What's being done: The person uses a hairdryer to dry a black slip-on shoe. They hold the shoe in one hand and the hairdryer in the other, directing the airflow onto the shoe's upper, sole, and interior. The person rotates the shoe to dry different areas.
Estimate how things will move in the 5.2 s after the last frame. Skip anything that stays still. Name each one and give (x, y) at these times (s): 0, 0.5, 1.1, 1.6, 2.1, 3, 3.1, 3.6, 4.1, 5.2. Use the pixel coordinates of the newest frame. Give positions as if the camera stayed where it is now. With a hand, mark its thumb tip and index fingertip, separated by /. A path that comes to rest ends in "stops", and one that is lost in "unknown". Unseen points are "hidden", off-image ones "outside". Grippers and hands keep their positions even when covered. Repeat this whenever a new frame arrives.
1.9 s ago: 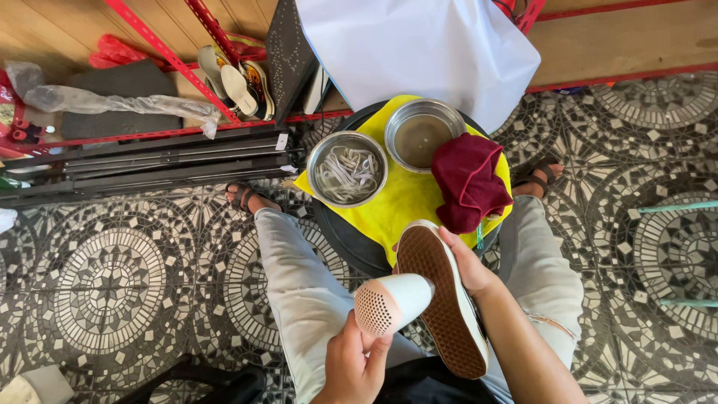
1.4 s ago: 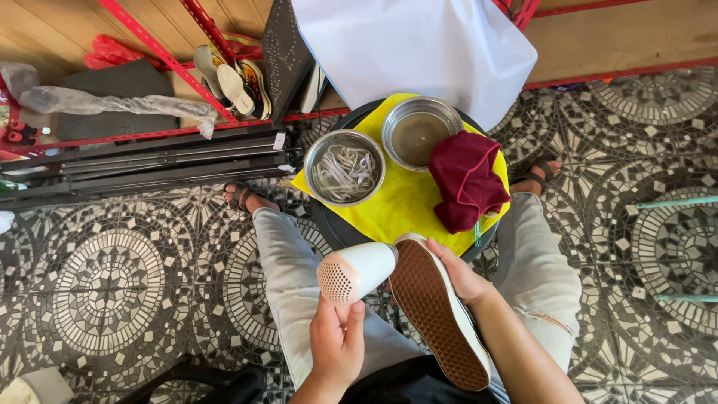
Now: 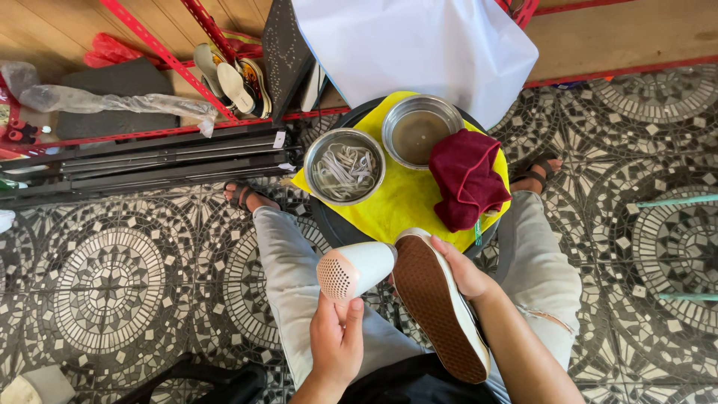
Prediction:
white and pink hairdryer: (353, 270) (376, 291) (401, 317) (409, 334) (377, 291) (382, 293) (376, 287) (359, 278) (347, 270) (348, 268)
black shoe with brown sole: (441, 304) (444, 288) (461, 266) (464, 257) (439, 300) (436, 293) (430, 301) (421, 309) (417, 311) (424, 292)
left hand: (356, 308)/(353, 302) (373, 329)/(364, 316) (391, 354)/(380, 334) (397, 367)/(384, 339) (371, 328)/(362, 311) (374, 328)/(365, 307) (368, 323)/(360, 306) (355, 314)/(349, 323) (344, 306)/(353, 303) (344, 305)/(354, 309)
right hand: (434, 244)/(398, 271) (453, 221)/(410, 237) (497, 203)/(449, 204) (509, 200)/(455, 202) (457, 225)/(414, 233) (465, 222)/(419, 231) (454, 230)/(413, 241) (434, 241)/(401, 250) (424, 247)/(393, 260) (425, 268)/(403, 245)

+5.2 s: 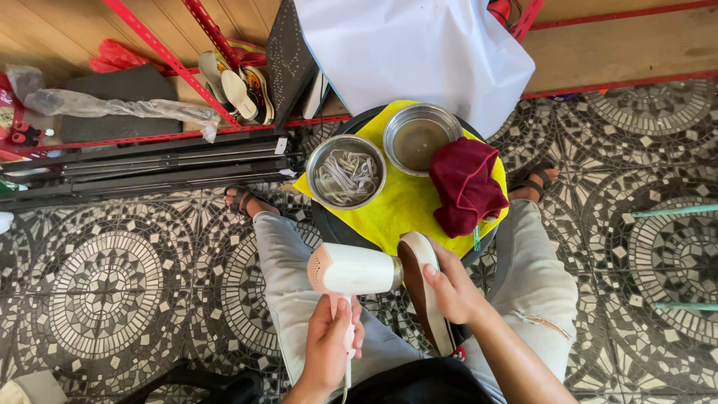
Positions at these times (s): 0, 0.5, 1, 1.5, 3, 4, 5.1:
white and pink hairdryer: (351, 272) (348, 273) (347, 273) (349, 271) (399, 315) (366, 298) (345, 295)
black shoe with brown sole: (426, 295) (424, 299) (425, 298) (431, 303) (447, 301) (425, 253) (400, 239)
left hand: (346, 308)/(357, 312) (341, 310)/(356, 310) (340, 310)/(355, 311) (345, 309)/(355, 313) (390, 349)/(377, 325) (361, 336)/(355, 320) (346, 331)/(348, 316)
right hand: (428, 270)/(406, 249) (424, 276)/(398, 254) (418, 272)/(401, 251) (430, 261)/(414, 281) (452, 228)/(414, 242) (404, 193)/(446, 192) (419, 229)/(392, 241)

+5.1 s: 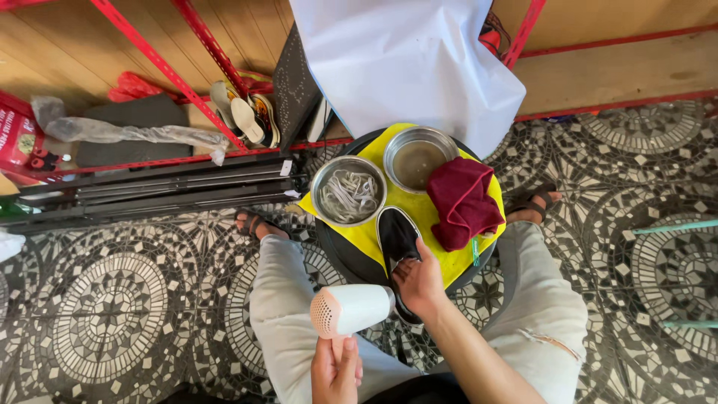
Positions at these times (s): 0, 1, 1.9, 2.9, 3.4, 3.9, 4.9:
white and pink hairdryer: (349, 310) (355, 312) (354, 299) (380, 307) (373, 301) (375, 306) (378, 304)
black shoe with brown sole: (402, 256) (417, 264) (418, 274) (412, 273) (411, 269) (421, 269) (431, 283)
left hand: (350, 346)/(352, 332) (356, 347)/(356, 327) (354, 331)/(355, 339) (374, 341)/(374, 327) (367, 332)/(372, 341) (368, 338)/(378, 335) (374, 337)/(370, 326)
right hand: (419, 245)/(394, 258) (441, 265)/(425, 259) (488, 273)/(410, 272) (485, 272)/(409, 271) (441, 278)/(423, 268) (459, 269)/(432, 263) (484, 278)/(406, 278)

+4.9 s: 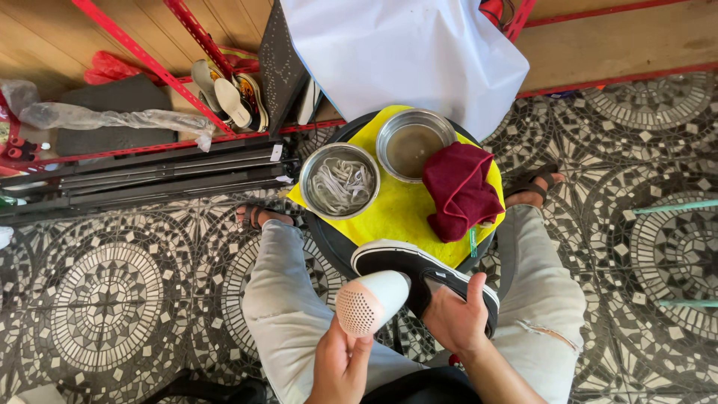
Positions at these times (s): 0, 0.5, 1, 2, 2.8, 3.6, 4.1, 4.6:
white and pink hairdryer: (371, 302) (360, 292) (370, 297) (375, 297) (373, 294) (343, 280) (334, 278) (347, 284)
black shoe with brown sole: (426, 281) (432, 286) (445, 290) (449, 298) (452, 296) (455, 303) (458, 300) (455, 297)
left hand: (366, 338)/(364, 324) (356, 328)/(355, 322) (365, 333)/(363, 325) (368, 332)/(367, 327) (363, 329)/(369, 340) (336, 313)/(348, 316) (325, 311)/(343, 315) (335, 316)/(347, 334)
right hand: (482, 275)/(400, 276) (476, 297)/(401, 291) (465, 321)/(415, 302) (406, 311)/(408, 313) (413, 309)/(410, 288) (419, 315)/(416, 306) (420, 317)/(439, 336) (421, 318)/(443, 334)

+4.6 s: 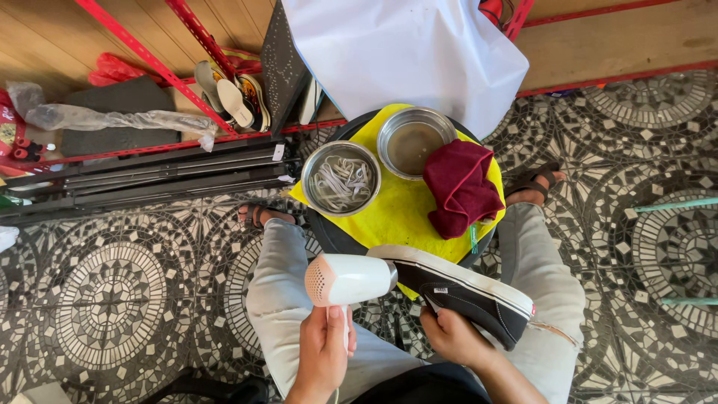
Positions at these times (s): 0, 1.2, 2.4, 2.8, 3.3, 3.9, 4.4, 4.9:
white and pink hairdryer: (348, 281) (344, 286) (373, 302) (357, 287) (379, 296) (387, 303) (339, 281) (349, 287)
black shoe with brown sole: (454, 294) (425, 279) (419, 275) (419, 270) (416, 264) (409, 262) (409, 266) (410, 260)
left hand: (335, 312)/(348, 329) (336, 325)/(346, 333) (367, 338)/(362, 324) (355, 323)/(348, 308) (373, 331)/(359, 306) (379, 335)/(368, 315) (337, 314)/(331, 303) (345, 321)/(341, 314)
right hand: (421, 314)/(443, 330) (452, 279)/(424, 264) (481, 267)/(412, 260) (486, 264)/(419, 255) (485, 259)/(417, 251) (490, 255)/(421, 246) (490, 254)/(424, 245) (495, 251)/(427, 241)

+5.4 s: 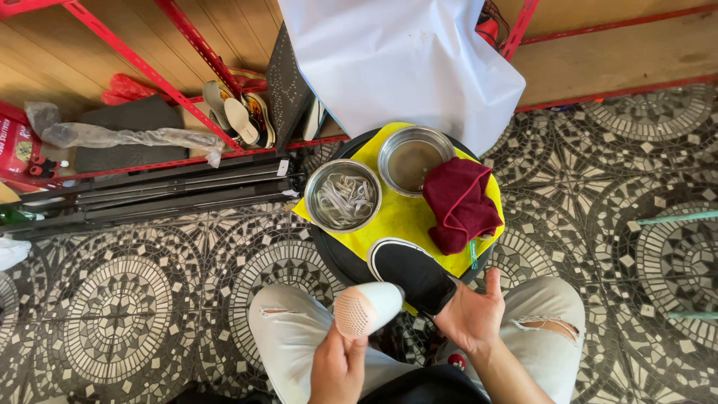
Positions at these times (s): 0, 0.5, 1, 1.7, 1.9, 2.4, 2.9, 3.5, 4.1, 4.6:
white and pink hairdryer: (367, 309) (378, 320) (360, 306) (367, 311) (345, 296) (374, 311) (360, 303) (338, 293) (341, 293) (371, 300)
black shoe with brown sole: (414, 276) (413, 275) (412, 282) (415, 286) (413, 285) (416, 289) (416, 290) (423, 296) (430, 301) (436, 303)
left hand: (361, 343)/(349, 321) (370, 354)/(355, 325) (356, 341)/(342, 318) (362, 344)/(349, 321) (343, 332)/(336, 322) (367, 344)/(355, 324) (356, 337)/(349, 325) (339, 328)/(334, 325) (341, 328)/(335, 320) (364, 335)/(358, 319)
right hand: (497, 269)/(429, 258) (495, 268)/(428, 258) (492, 271)/(426, 262) (486, 273)/(419, 267) (488, 274)/(422, 268) (485, 276)/(417, 269) (488, 276)/(418, 270) (485, 281)/(416, 274) (483, 287)/(401, 295) (474, 299)/(396, 296)

